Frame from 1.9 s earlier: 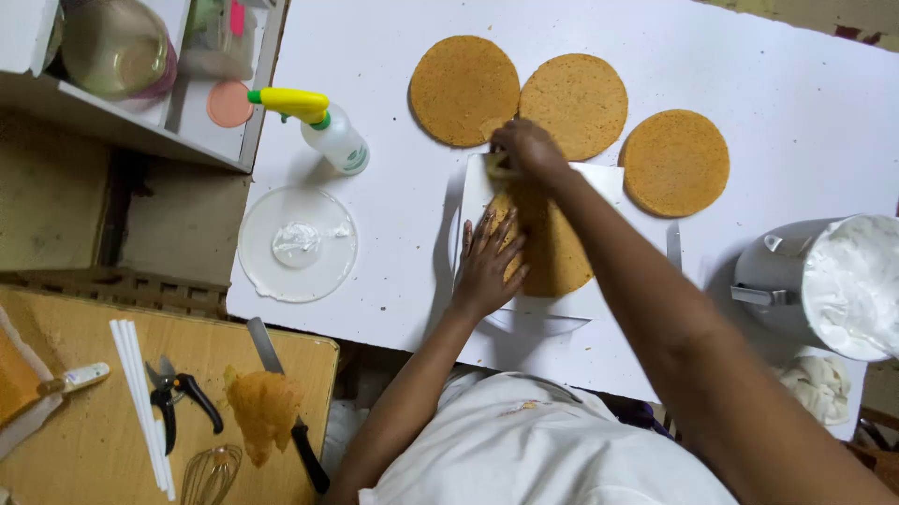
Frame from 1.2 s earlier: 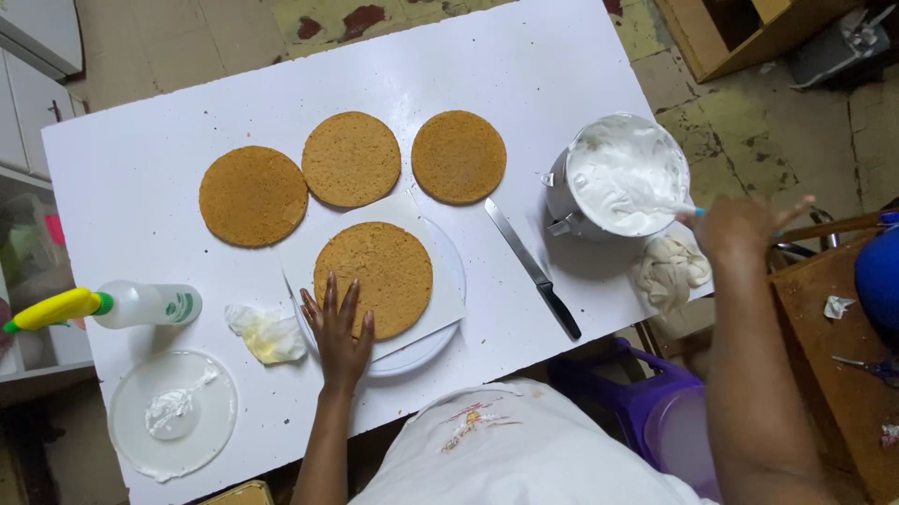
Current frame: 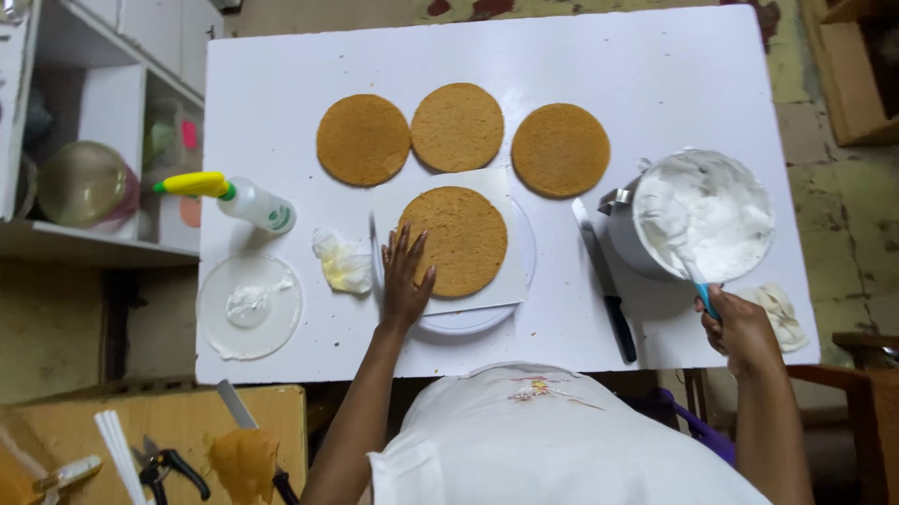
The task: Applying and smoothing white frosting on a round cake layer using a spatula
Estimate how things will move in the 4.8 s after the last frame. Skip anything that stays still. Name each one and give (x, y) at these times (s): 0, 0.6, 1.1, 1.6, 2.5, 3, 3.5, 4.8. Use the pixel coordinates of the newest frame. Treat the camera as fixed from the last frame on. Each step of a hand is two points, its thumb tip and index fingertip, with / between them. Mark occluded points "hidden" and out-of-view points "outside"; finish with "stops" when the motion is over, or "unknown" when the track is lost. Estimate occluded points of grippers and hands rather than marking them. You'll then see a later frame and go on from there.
blue-handled spatula: (691, 269) (595, 219) (484, 237) (517, 215) (690, 245) stops
black-handled metal icing spatula: (253, 438) (253, 438) (243, 440) (191, 467) (513, 242) (480, 301) (483, 324) (534, 312)
left hand: (432, 266)/(423, 232) (266, 393)/(241, 388) (304, 491)/(271, 484) (288, 473)/(280, 459) (484, 299)/(492, 281) (415, 272)/(422, 271) (409, 265)/(419, 272) (429, 251)/(400, 229)
right hand: (712, 287)/(697, 313) (608, 280)/(601, 286) (526, 285)/(528, 290) (554, 278)/(542, 290) (514, 319)/(523, 290) (535, 335)/(512, 318) (540, 345)/(520, 330) (575, 344)/(568, 332)

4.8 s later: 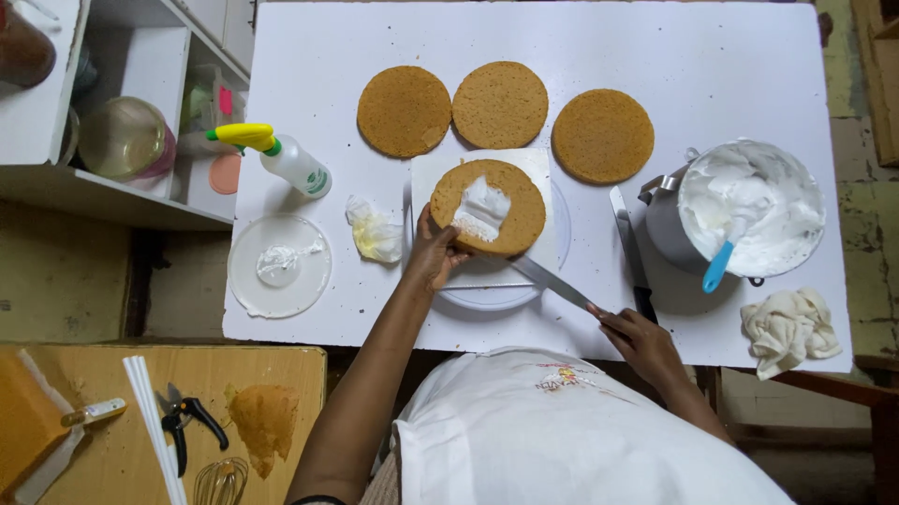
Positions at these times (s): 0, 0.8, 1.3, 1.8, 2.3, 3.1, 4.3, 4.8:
black-handled metal icing spatula: (565, 290) (645, 206) (521, 230) (515, 226) (459, 241) (505, 231) (527, 231) (515, 244)
left hand: (461, 225)/(431, 203) (430, 260)/(405, 227) (435, 266)/(408, 236) (431, 267)/(404, 236) (429, 271)/(402, 234) stops
right hand: (602, 327)/(594, 316) (651, 262)/(656, 247) (556, 283)/(540, 261) (531, 282)/(530, 267) (497, 307)/(478, 271) (509, 293)/(508, 271) (539, 286)/(538, 269) (536, 299)/(534, 288)

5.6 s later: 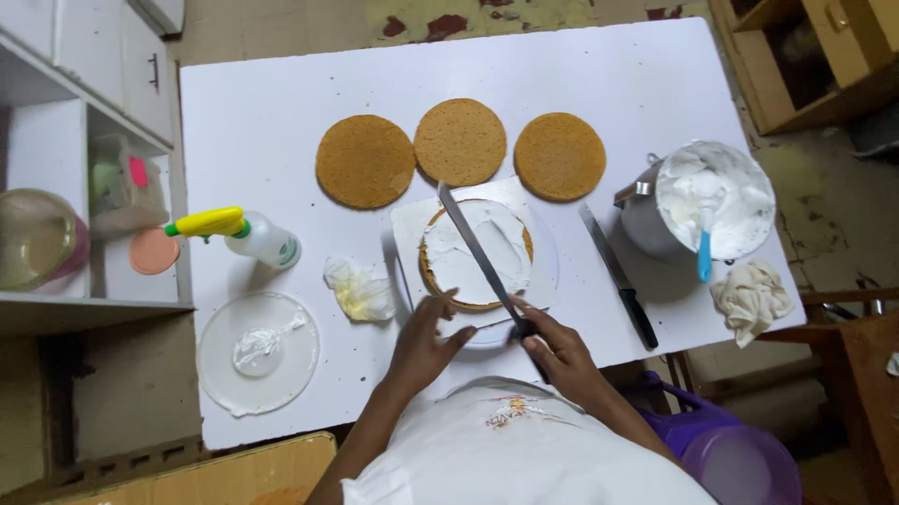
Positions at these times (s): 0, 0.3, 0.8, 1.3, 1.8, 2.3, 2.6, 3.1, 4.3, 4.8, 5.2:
blue-handled spatula: (707, 231) (716, 226) (733, 218) (702, 255) (710, 261) (521, 267) (515, 272) (517, 262) (728, 243) stops
black-handled metal icing spatula: (489, 274) (466, 268) (548, 230) (661, 195) (627, 206) (394, 284) (361, 304) (378, 287) (506, 260) (521, 287) (530, 261)
left hand: (472, 333)/(453, 289) (519, 335)/(534, 335) (587, 315)/(604, 290) (709, 256)/(704, 253) (665, 274)/(664, 279) (466, 337)/(476, 336) (439, 345)/(446, 345) (450, 342)/(457, 337) (555, 343)/(542, 286) (425, 326)/(398, 304) (423, 318)/(404, 310)
right hand: (523, 343)/(512, 308) (643, 267)/(677, 237) (753, 255)/(741, 253) (758, 290)/(739, 279) (764, 302)/(740, 286) (588, 316)/(574, 292) (575, 318)/(567, 296) (580, 318)/(571, 295) (562, 338)/(538, 310) (576, 324)/(552, 303) (564, 309)/(552, 290)

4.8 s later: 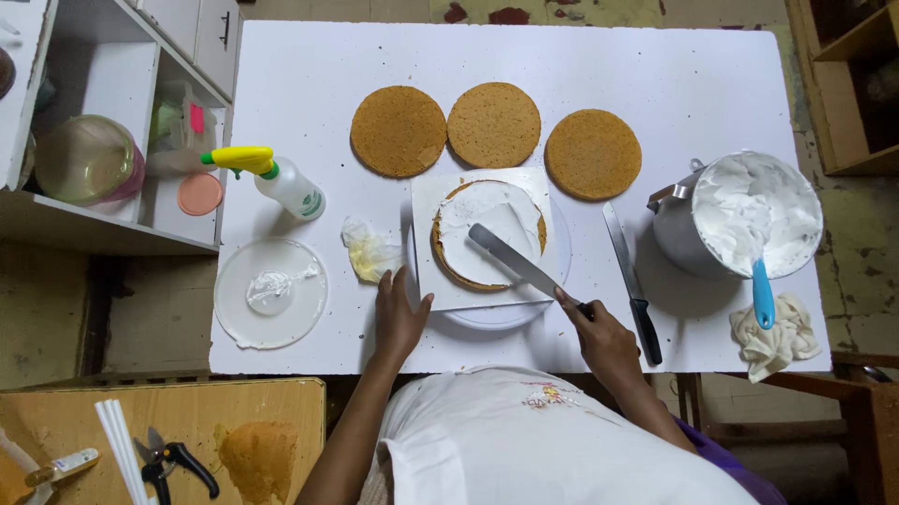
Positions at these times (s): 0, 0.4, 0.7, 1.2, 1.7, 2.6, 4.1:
black-handled metal icing spatula: (531, 272) (544, 249) (497, 270) (503, 258) (554, 252) (516, 234) (718, 291)
left hand: (430, 293)/(409, 268) (430, 287)/(415, 278) (431, 288)/(427, 300) (432, 294)/(435, 316) (432, 296)/(436, 317) (433, 298)/(437, 316) (609, 171)/(576, 168)
right hand: (580, 318)/(559, 292) (570, 301)/(562, 281) (526, 322)/(522, 305) (537, 310)/(521, 283) (565, 309)/(560, 287) (550, 286)/(539, 270) (717, 335)/(696, 308)

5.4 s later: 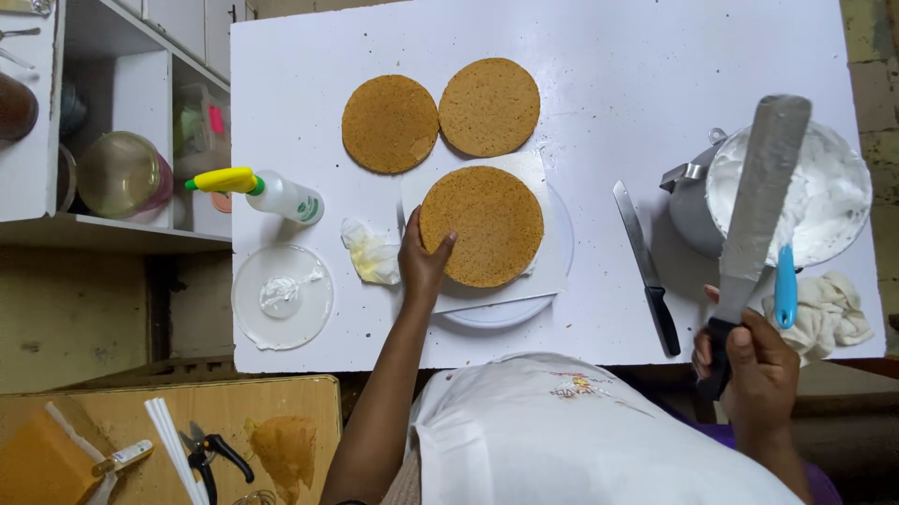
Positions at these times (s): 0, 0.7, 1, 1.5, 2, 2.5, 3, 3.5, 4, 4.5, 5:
blue-handled spatula: (785, 260) (785, 260) (785, 260) (785, 260) (786, 238) (797, 201) (515, 243) (678, 203) (777, 248) (771, 240) (554, 225)
black-handled metal icing spatula: (747, 252) (674, 280) (663, 276) (514, 247) (448, 232) (465, 244) (344, 226) (330, 248) (344, 241) (363, 237) (365, 240)
left hand: (454, 235)/(418, 209) (459, 239)/(422, 201) (470, 250)/(452, 208) (585, 327)/(607, 325) (532, 291)/(554, 269) (499, 298)/(519, 278) (416, 276)/(427, 266) (405, 292)/(415, 285) (417, 292)/(428, 283) (428, 291)/(439, 282) (426, 291)/(437, 284)
right hand: (736, 332)/(714, 290) (675, 352)/(655, 311) (668, 350)/(647, 307) (689, 272)/(734, 246) (795, 280)/(795, 264) (804, 261)/(801, 241) (582, 314)/(570, 284) (700, 298)/(705, 261) (798, 294)/(800, 277) (791, 302)/(789, 280) (602, 307)/(601, 281)

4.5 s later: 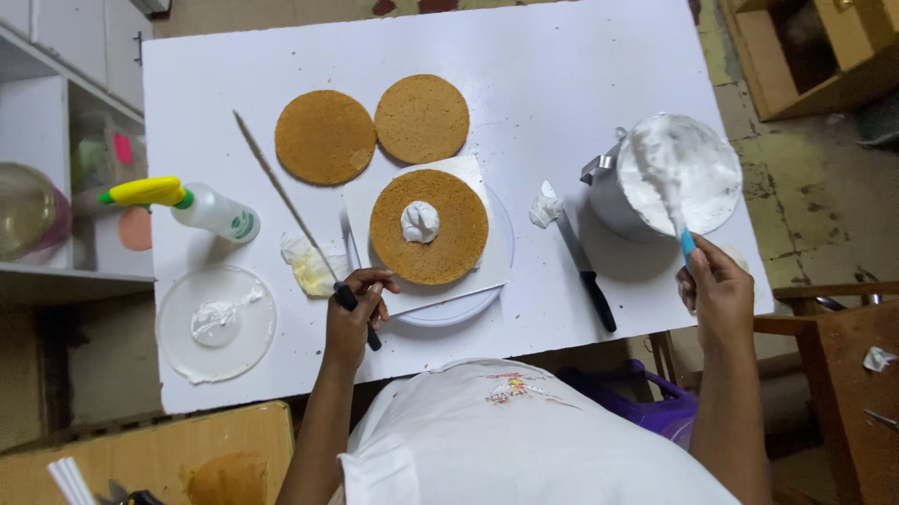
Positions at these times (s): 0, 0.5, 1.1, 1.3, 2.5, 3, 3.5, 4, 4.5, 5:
blue-handled spatula: (673, 208) (494, 212) (678, 221) stops
black-handled metal icing spatula: (308, 233) (310, 236) (346, 230) (445, 227) (403, 229) (417, 219) (564, 229) (592, 253) (567, 277) (566, 268)
black-handled serrated knife: (582, 261) (582, 261) (573, 251) (578, 256) (550, 257) (605, 297) (606, 272) stops
left hand: (380, 284)/(390, 274) (378, 283)/(389, 274) (400, 284)/(410, 281) (454, 290)/(459, 290) (419, 300)/(434, 297) (433, 280)/(448, 285) (559, 290)/(559, 251) (555, 273)/(535, 240) (556, 228)/(527, 210) (529, 282)/(522, 239)
right hand: (695, 254)/(691, 237) (545, 279)/(542, 255) (576, 291)/(599, 271) (590, 300)/(605, 272) (584, 304)/(583, 274) (623, 333)/(621, 321) (568, 288)/(544, 282) (610, 302)/(610, 290) (579, 312)/(580, 298) (585, 321)/(582, 296)

